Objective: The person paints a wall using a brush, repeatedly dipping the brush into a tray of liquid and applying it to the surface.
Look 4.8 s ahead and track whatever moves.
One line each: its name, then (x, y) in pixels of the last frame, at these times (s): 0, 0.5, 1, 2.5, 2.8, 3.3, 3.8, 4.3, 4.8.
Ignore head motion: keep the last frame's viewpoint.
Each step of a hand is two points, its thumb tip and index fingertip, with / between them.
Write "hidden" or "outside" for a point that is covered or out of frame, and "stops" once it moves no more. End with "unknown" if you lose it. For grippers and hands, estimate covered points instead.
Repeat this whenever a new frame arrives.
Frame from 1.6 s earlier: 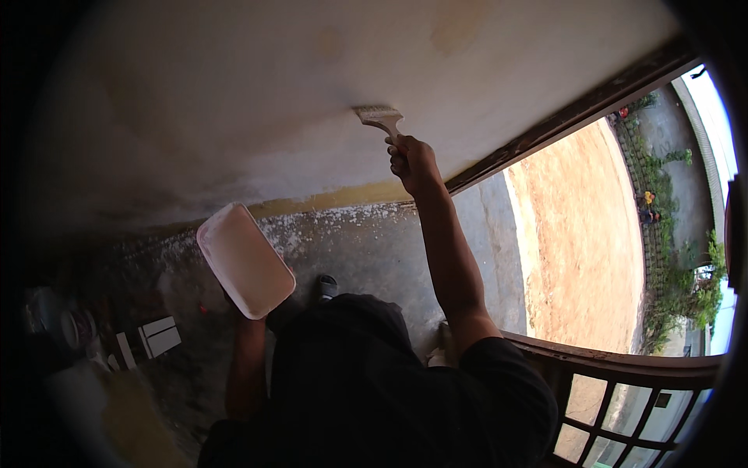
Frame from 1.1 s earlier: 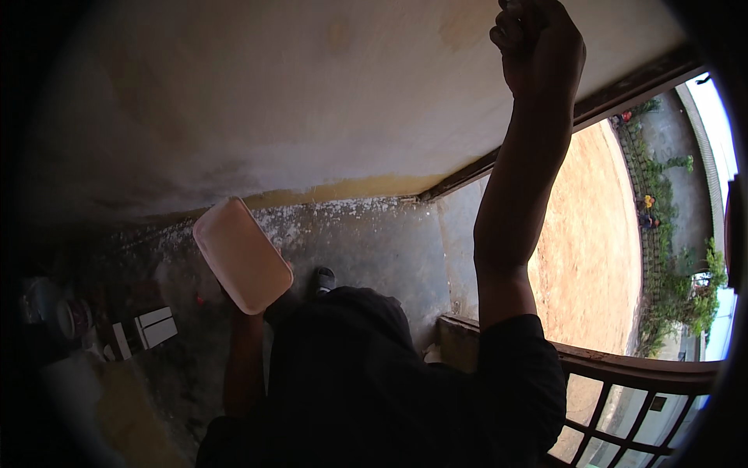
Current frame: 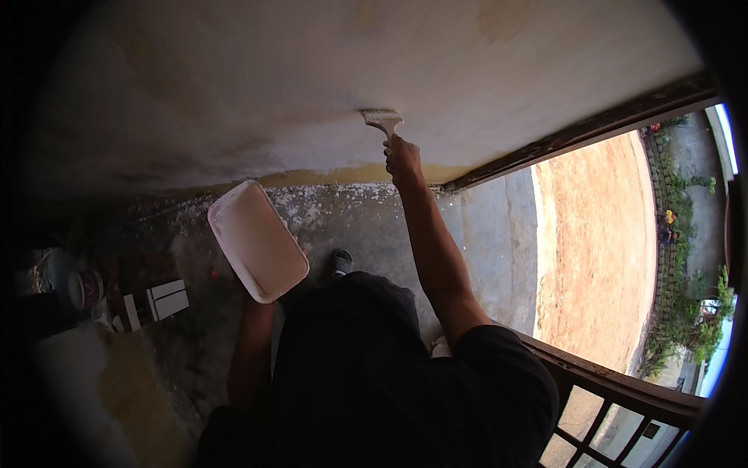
pink plastic paint tray: (257, 241) (258, 240) (249, 252) (258, 220) (243, 225) (222, 232) (227, 236) (224, 230) (235, 228)
wide paintbrush: (386, 124) (455, 37) (396, 95) (255, 190) (226, 207) (212, 206) (219, 221) stops
left hand: (225, 273)/(265, 220) (227, 273)/(269, 220) (232, 256)/(260, 230) (246, 203)/(268, 190) (221, 207)/(255, 194) (198, 219)/(234, 191) (246, 247)/(243, 205) (272, 251)/(244, 199) (217, 221)/(247, 196)
right hand: (394, 134)/(385, 144) (464, 80)/(438, 86) (389, 125)/(378, 135) (280, 206)/(292, 193) (237, 233)/(231, 211) (221, 223)/(219, 206) (232, 239)/(230, 225) (234, 239)/(232, 223) (238, 246)/(234, 227)

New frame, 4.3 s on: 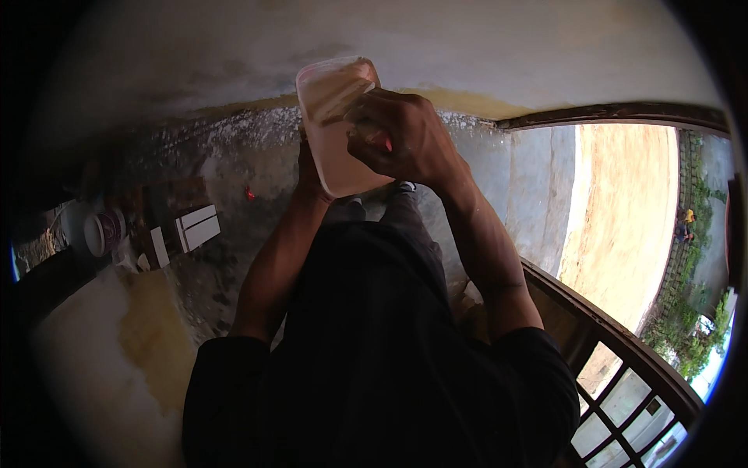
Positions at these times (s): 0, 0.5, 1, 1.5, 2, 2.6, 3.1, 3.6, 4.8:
pink plastic paint tray: (341, 128) (346, 128) (345, 120) (353, 123) (350, 119) (349, 121) (349, 123) (344, 123) (354, 144)
wide paintbrush: (345, 110) (347, 112) (351, 145) (353, 148) (351, 150) (338, 131) (326, 107) (332, 88) (371, 140)
left hand: (400, 157)/(381, 92) (326, 118)/(360, 94) (297, 115)/(353, 98) (308, 106)/(365, 95) (310, 101)/(364, 90) (300, 104)/(348, 88) (315, 110)/(350, 97) (312, 103)/(356, 89) (323, 128)/(372, 119)
right hand: (361, 138)/(360, 119) (366, 147)/(362, 124) (360, 173)/(362, 153) (374, 146)/(376, 136) (351, 128)/(365, 125) (333, 99)/(353, 94) (330, 75)/(343, 76) (337, 101)/(345, 87) (416, 114)/(403, 131)

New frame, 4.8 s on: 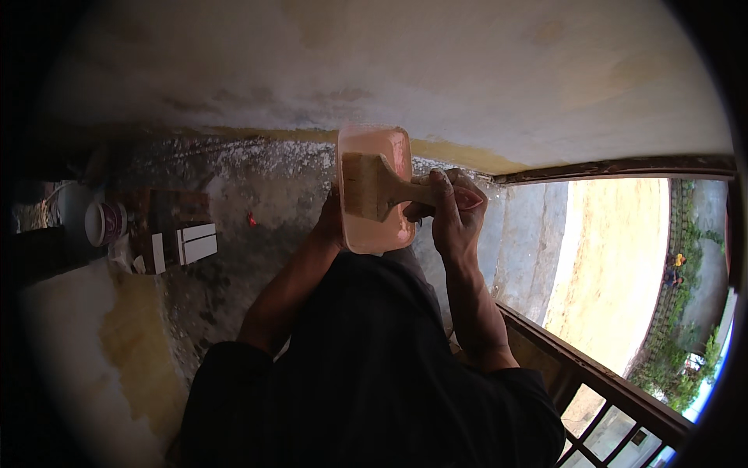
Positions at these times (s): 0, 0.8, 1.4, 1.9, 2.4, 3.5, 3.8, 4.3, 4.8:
pink plastic paint tray: (375, 190) (378, 196) (379, 182) (385, 175) (389, 171) (410, 162) (405, 174) (416, 181) (419, 193)
wide paintbrush: (396, 190) (387, 171) (398, 152) (400, 177) (452, 174) (572, 126) (540, 152) (674, 115) (661, 107)
left hand: (351, 171)/(392, 169) (384, 187)/(392, 161) (359, 163)/(395, 158) (353, 152)/(402, 156) (381, 163)/(396, 150) (395, 167)/(417, 150) (392, 175)/(414, 158) (389, 190)/(409, 173) (411, 198)/(425, 177)
right hand: (437, 172)/(423, 185) (395, 216)/(403, 193) (415, 174)/(423, 163) (445, 159)/(424, 173) (525, 181)/(492, 178) (567, 137)/(563, 140) (539, 164)/(538, 164) (689, 124)/(689, 111) (648, 120)/(662, 110)

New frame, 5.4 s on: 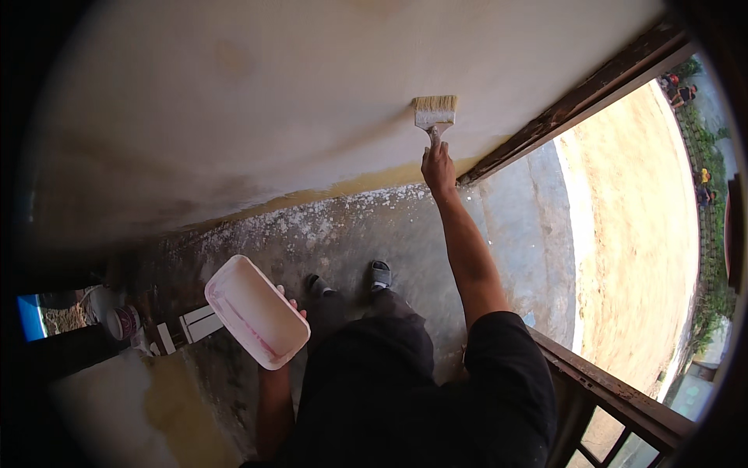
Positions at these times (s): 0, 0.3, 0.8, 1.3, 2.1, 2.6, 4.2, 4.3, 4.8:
pink plastic paint tray: (257, 311) (255, 321) (266, 303) (273, 280) (259, 295) (252, 306) (277, 270) stops
wide paintbrush: (435, 122) (425, 153) (445, 139) outside (498, 80) (454, 148) hidden hidden (477, 68)
left hand: (246, 318)/(266, 290) (243, 325)/(263, 297) (256, 311)/(274, 282) (258, 294)/(281, 259) (251, 303)/(267, 274) (241, 311)/(263, 283) (270, 280)/(286, 253) (269, 282)/(284, 255) (265, 283)/(281, 257)
right hand: (426, 151)/(435, 130) (422, 180)/(426, 158) (451, 155)/(449, 142) (566, 36)/(561, 10) (489, 115)/(497, 94) (451, 171)/(455, 156) unknown

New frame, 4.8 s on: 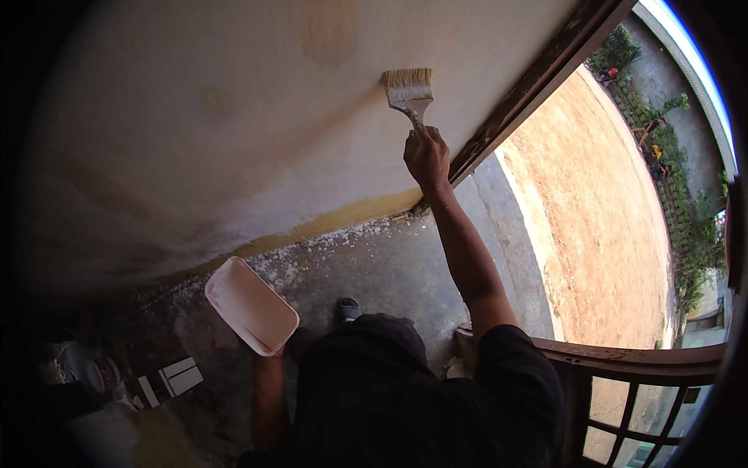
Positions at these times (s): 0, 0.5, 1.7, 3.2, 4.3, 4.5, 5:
pink plastic paint tray: (251, 305) (252, 307) (256, 301) (256, 289) (249, 302) (252, 302) (251, 331)
wide paintbrush: (411, 102) (397, 143) outside outside (391, 28) (379, 41) (354, 170)
left hand: (245, 315)/(257, 290) (244, 317)/(254, 292) (239, 311)/(249, 286) (235, 295)/(245, 270) (233, 311)/(245, 284) (237, 318)/(251, 287) (244, 335)/(261, 311)
right hand: (414, 135)/(414, 123) (412, 160)/(409, 156) outside (416, 25)/outside (392, 75)/(408, 59) (381, 84)/(391, 72) (357, 190)/(360, 184)

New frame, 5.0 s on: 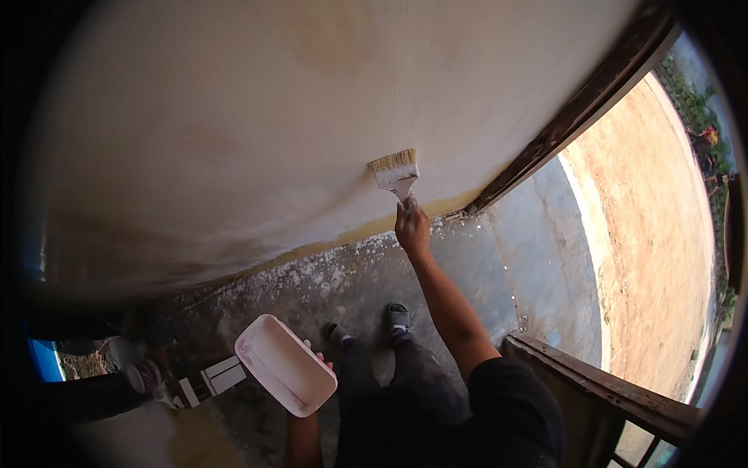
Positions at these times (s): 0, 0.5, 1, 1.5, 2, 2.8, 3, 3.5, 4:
pink plastic paint tray: (285, 365) (295, 344) (308, 328) (305, 321) (290, 338) (297, 340) (298, 339) (303, 332) (306, 331)
wide paintbrush: (399, 180) (418, 213) (442, 158) outside (437, 68) (418, 198) (413, 182) (417, 81) outside
left hand: (277, 369)/(295, 345) (285, 348)/(306, 326) (285, 334)/(300, 314) (281, 329)/(294, 307) (270, 348)/(291, 317) (272, 362)/(292, 323) (274, 357)/(291, 322) (283, 344)/(293, 320) (285, 342)/(293, 322)
right hand: (403, 205)/(407, 197) (417, 230)/(421, 230) (451, 172)/(454, 182) outside (444, 110)/(425, 114) (423, 207)/(419, 216) (417, 193)/(412, 200) (439, 110)/(415, 118) (414, 49)/(389, 64)

